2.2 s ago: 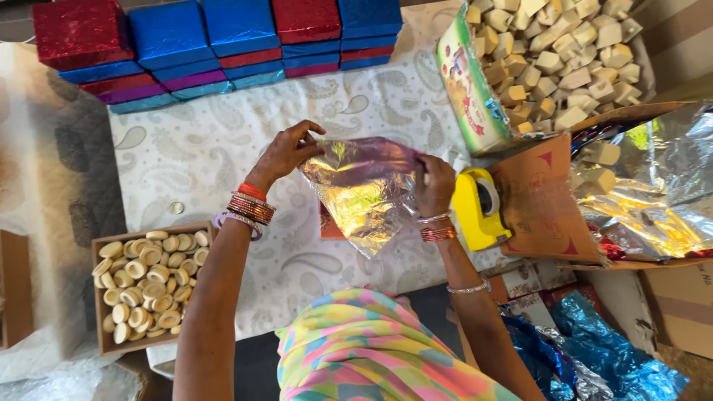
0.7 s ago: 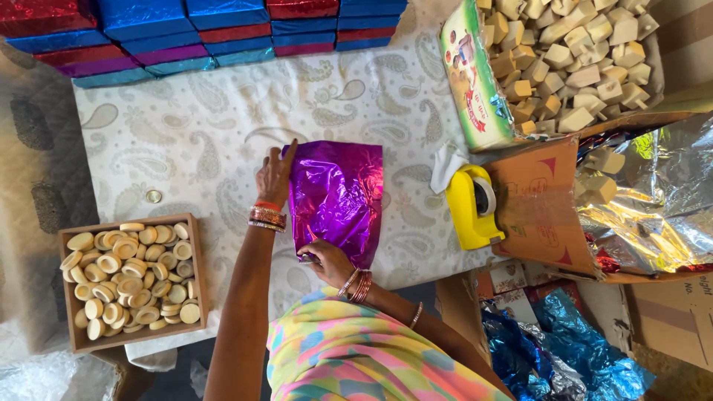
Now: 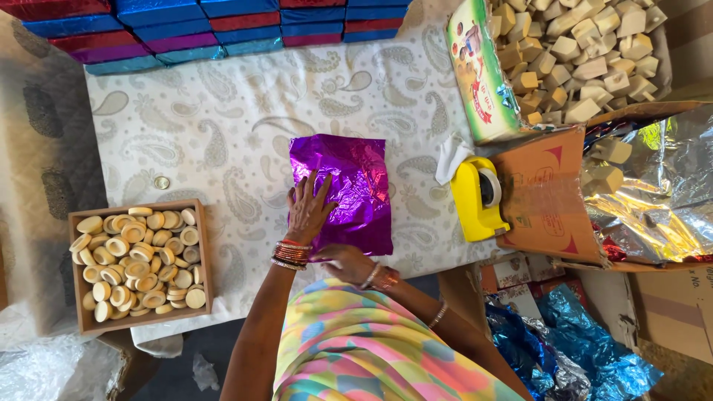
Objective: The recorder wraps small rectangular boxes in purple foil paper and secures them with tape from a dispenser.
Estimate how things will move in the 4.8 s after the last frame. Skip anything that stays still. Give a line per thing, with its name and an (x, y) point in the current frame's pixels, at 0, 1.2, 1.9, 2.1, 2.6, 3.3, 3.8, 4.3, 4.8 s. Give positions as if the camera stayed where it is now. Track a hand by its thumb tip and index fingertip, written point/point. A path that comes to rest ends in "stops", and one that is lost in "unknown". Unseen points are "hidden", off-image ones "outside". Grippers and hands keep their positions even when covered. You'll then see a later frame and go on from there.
purple foil sheet with silver backing: (343, 195) (351, 202) (349, 200) (350, 200) (349, 198) (353, 205) (362, 216) (344, 196) (335, 196)
left hand: (337, 203)/(329, 174) (331, 204)/(342, 175) (331, 205)/(342, 176) (330, 207)/(342, 174) (333, 202)/(345, 178) (335, 212)/(352, 182) (331, 232)/(346, 222) (331, 221)/(344, 209) (349, 223)/(345, 198)
right hand: (324, 267)/(313, 259) (345, 230)/(349, 201) (333, 253)/(317, 241) (340, 254)/(329, 239) (359, 238)/(346, 237) (359, 233)/(351, 233) (384, 199)/(365, 197) (356, 154)/(348, 160) (323, 150)/(328, 150)

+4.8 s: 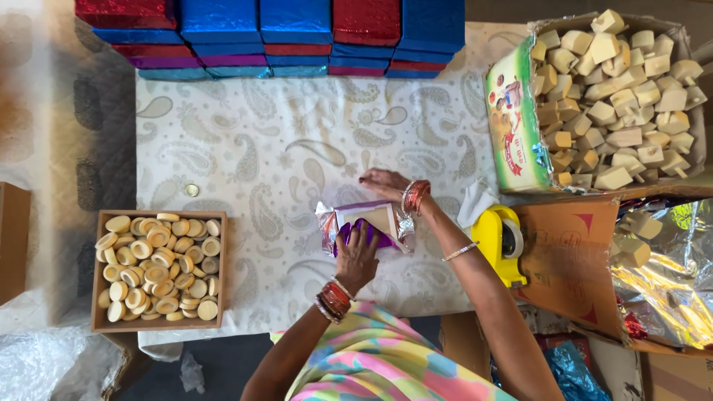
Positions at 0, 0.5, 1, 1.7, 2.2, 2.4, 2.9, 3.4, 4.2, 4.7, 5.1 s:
purple foil sheet with silver backing: (365, 228) (370, 226) (373, 249) (378, 246) (374, 249) stops
small rectangular cardboard box: (367, 224) (370, 233) (369, 231) (365, 236) (362, 234) (365, 235) (368, 242) (372, 253) stops
left hand: (374, 258)/(375, 232) (352, 269)/(341, 241) (313, 291)/(324, 292) (336, 216)/(340, 212) (327, 200)/(326, 197) (326, 198)/(325, 194) (326, 199)/(327, 195) (341, 222)/(301, 199) (315, 231)/(311, 211) (326, 259)/(329, 256) (340, 289)/(341, 277)
right hand: (362, 183)/(364, 181) (390, 287)/(400, 243) (419, 285)/(417, 284) (372, 255)/(364, 223) (368, 260)/(348, 214) (372, 262)/(350, 216) (372, 269)/(355, 222) (349, 294)/(345, 271) (382, 312)/(371, 286) (383, 300)/(377, 291) (385, 293)/(385, 286)

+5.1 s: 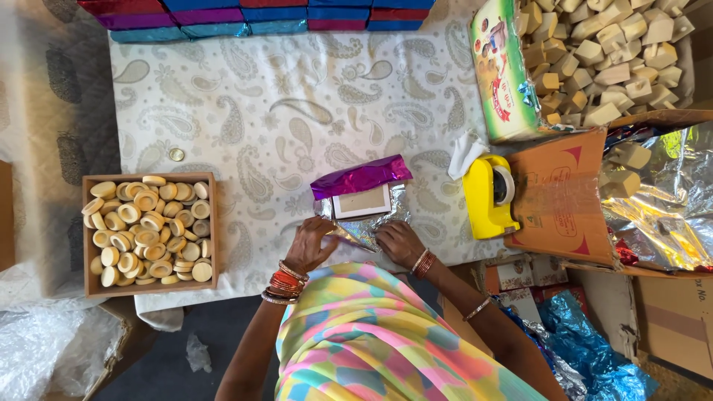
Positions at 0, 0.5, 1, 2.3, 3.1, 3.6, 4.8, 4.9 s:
purple foil sheet with silver backing: (362, 204) (362, 196) (362, 189) stops
small rectangular cardboard box: (361, 200) (361, 200) (361, 200) (368, 186) stops
left hand: (333, 240)/(333, 228) (333, 231)/(331, 225) (323, 208)/(313, 211) (360, 215)/(374, 201) (364, 202)/(378, 185) (366, 194)/(374, 181) (356, 206)/(364, 179) (356, 206)/(364, 178)
right hand: (378, 243)/(377, 236) (385, 239)/(383, 233) (386, 201)/(383, 196) (406, 213)/(407, 202) (395, 203)/(401, 174) (393, 185)/(397, 178) (383, 193)/(389, 181) (382, 193)/(390, 182)

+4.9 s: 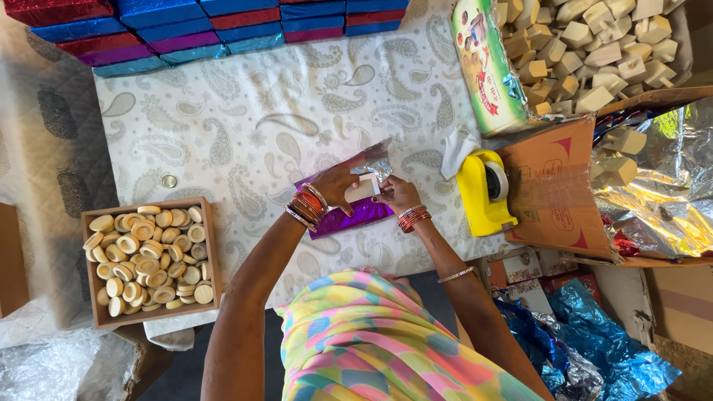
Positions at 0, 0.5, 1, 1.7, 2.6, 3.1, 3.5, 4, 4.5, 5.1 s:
purple foil sheet with silver backing: (351, 195) (347, 191) (352, 182) (349, 182) (344, 178) (351, 177) (349, 177) (347, 180) (354, 190) (352, 192)
small rectangular cardboard box: (355, 190) (354, 193) (354, 193) (354, 194) (347, 192) (342, 189) (343, 186) (338, 183) hidden hidden
left hand: (349, 215)/(355, 187) (347, 223)/(355, 177) (345, 220)/(355, 174) (345, 217)/(356, 177) (348, 220)/(351, 207) (335, 209)/(339, 206) (332, 207)/(337, 202) (330, 205)/(335, 197) (331, 205)/(335, 200) (333, 204)/(326, 185)
right hand: (375, 199)/(382, 187) (373, 200)/(382, 195) (376, 198)/(383, 194) (361, 235)/(352, 213) (362, 218)/(355, 211) (347, 184)/(344, 181) (343, 145)/(313, 131) (309, 154)/(314, 151) (325, 183)/(329, 179) (358, 197)/(352, 178)

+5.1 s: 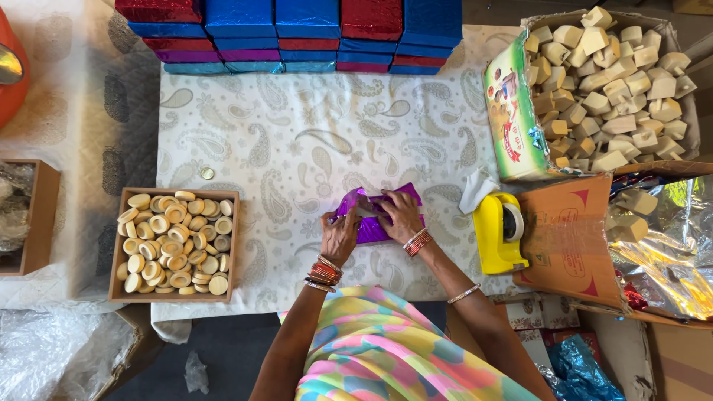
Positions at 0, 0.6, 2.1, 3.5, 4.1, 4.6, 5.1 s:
left hand: (357, 222)/(355, 202) (357, 220)/(346, 194) (352, 213)/(347, 192) (352, 244)/(359, 229) (350, 246)/(359, 230) (353, 242)/(359, 228) (350, 241)/(358, 221)
right hand: (381, 220)/(378, 200) (384, 217)/(375, 211) (370, 229)/(369, 214) (371, 226)/(363, 208) (373, 223)/(365, 220) stops

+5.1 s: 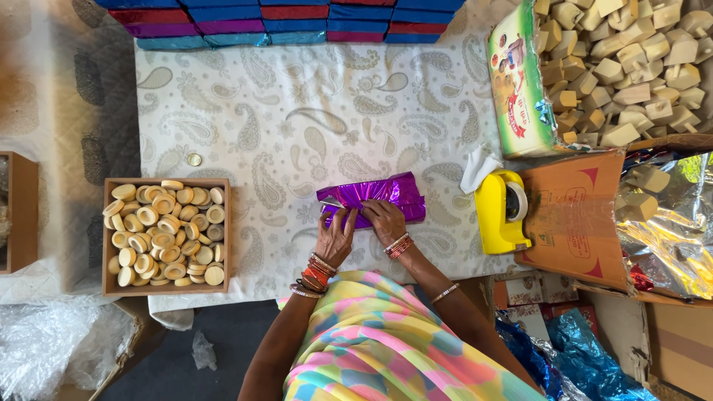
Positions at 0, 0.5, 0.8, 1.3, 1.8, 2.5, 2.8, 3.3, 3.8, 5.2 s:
left hand: (346, 229)/(354, 209) (349, 226)/(352, 213) (353, 222)/(361, 200) (354, 221)/(365, 197) (365, 216)/(369, 205) (366, 216)/(365, 215) (365, 218)/(363, 215) (369, 233)/(367, 216) (362, 230)/(362, 218) (359, 230)/(374, 209)
right hand: (367, 214)/(363, 208) (368, 216)/(364, 210) (367, 214)/(364, 208) (371, 237)/(371, 218) (369, 240)/(370, 219) (371, 235)/(369, 219) (378, 236)/(371, 220) (379, 234)/(374, 215) (400, 208)/(401, 191) (399, 221)/(397, 202)

